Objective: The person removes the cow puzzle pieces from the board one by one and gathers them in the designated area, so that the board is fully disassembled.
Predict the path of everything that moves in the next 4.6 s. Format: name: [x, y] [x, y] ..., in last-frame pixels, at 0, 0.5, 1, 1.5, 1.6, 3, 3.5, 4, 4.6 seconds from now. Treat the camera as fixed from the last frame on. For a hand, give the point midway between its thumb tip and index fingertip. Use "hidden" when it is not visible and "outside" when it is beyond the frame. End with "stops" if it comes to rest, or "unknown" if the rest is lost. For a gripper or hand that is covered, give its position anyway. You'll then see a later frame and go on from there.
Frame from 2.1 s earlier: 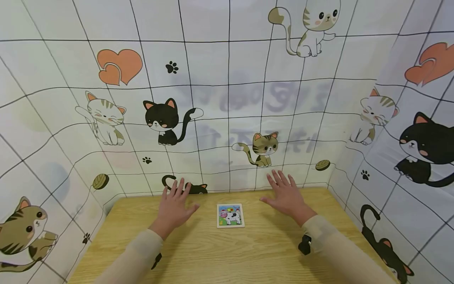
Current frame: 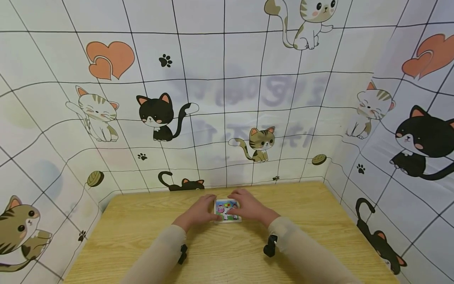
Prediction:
right hand: [230, 205] [227, 205] [220, 207] [219, 206] [219, 207] [218, 205] [221, 205] [223, 206] [229, 201]

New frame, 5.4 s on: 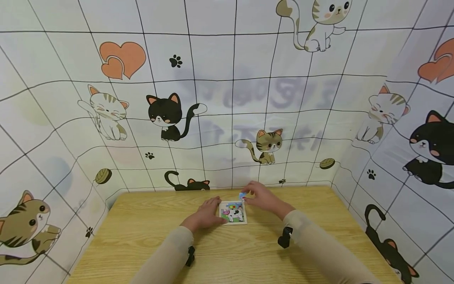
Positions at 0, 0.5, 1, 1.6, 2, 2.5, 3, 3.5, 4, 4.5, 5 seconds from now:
blue and pink corner puzzle piece: [242, 195] [251, 193] [255, 193] [258, 195] [256, 198] [255, 200] [255, 200] [255, 201] hidden hidden hidden
right hand: [245, 197] [255, 194] [259, 193] [261, 196] [260, 200] [259, 201] [259, 201] [259, 200] [252, 198] [238, 204] [232, 208]

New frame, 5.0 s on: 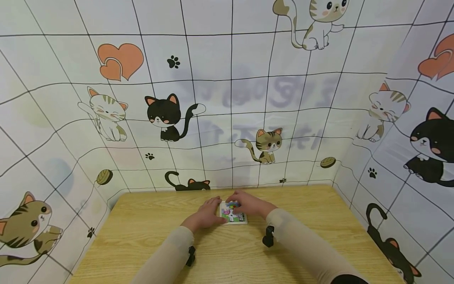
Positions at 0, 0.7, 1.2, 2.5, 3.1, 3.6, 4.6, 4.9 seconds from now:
blue, green and yellow puzzle piece: [232, 204] [232, 204] [232, 204] [233, 204] [234, 202] [238, 198] [253, 195] [257, 195]
right hand: [232, 208] [232, 209] [232, 208] [233, 205] [234, 205] [238, 201] [254, 197] [261, 196]

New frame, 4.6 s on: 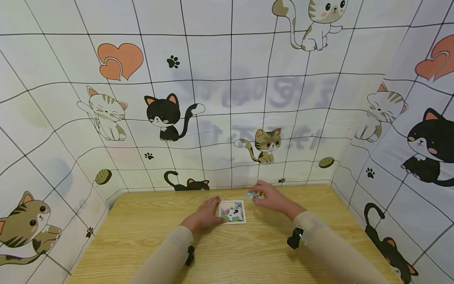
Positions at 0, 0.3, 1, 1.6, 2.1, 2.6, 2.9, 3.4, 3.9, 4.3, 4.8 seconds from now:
blue, green and yellow puzzle piece: [252, 195] [256, 194] [265, 193] [266, 195] [265, 199] stops
right hand: [253, 197] [260, 196] [268, 194] [270, 196] [269, 200] [269, 201] [268, 201] [268, 201] [267, 199] [254, 201] [242, 206]

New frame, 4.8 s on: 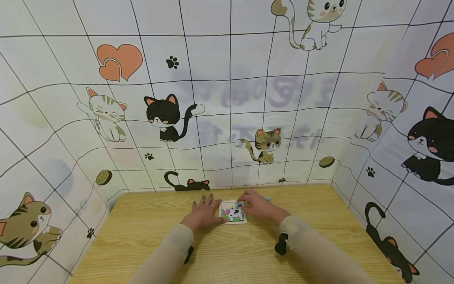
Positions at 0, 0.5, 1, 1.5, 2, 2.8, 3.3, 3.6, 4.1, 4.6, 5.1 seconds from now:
blue and white corner puzzle piece: [240, 205] [240, 206] [240, 205] [240, 204] [240, 203] [241, 203] [250, 200] [255, 198] [261, 196] [268, 195] [273, 194]
right hand: [242, 206] [240, 209] [240, 209] [239, 210] [239, 205] [243, 205] [251, 200] [256, 199] [264, 198] [271, 197] [276, 196]

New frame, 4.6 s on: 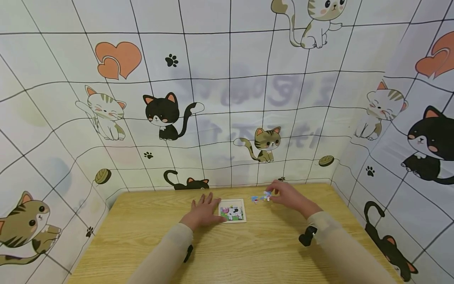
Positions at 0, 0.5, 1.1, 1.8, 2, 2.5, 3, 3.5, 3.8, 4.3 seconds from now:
blue and white corner puzzle piece: [267, 194] [273, 193] [276, 194] [276, 197] stops
right hand: [270, 196] [275, 195] [278, 195] [278, 198] [278, 198] [278, 198] [278, 197] [261, 197] [246, 202] [232, 207]

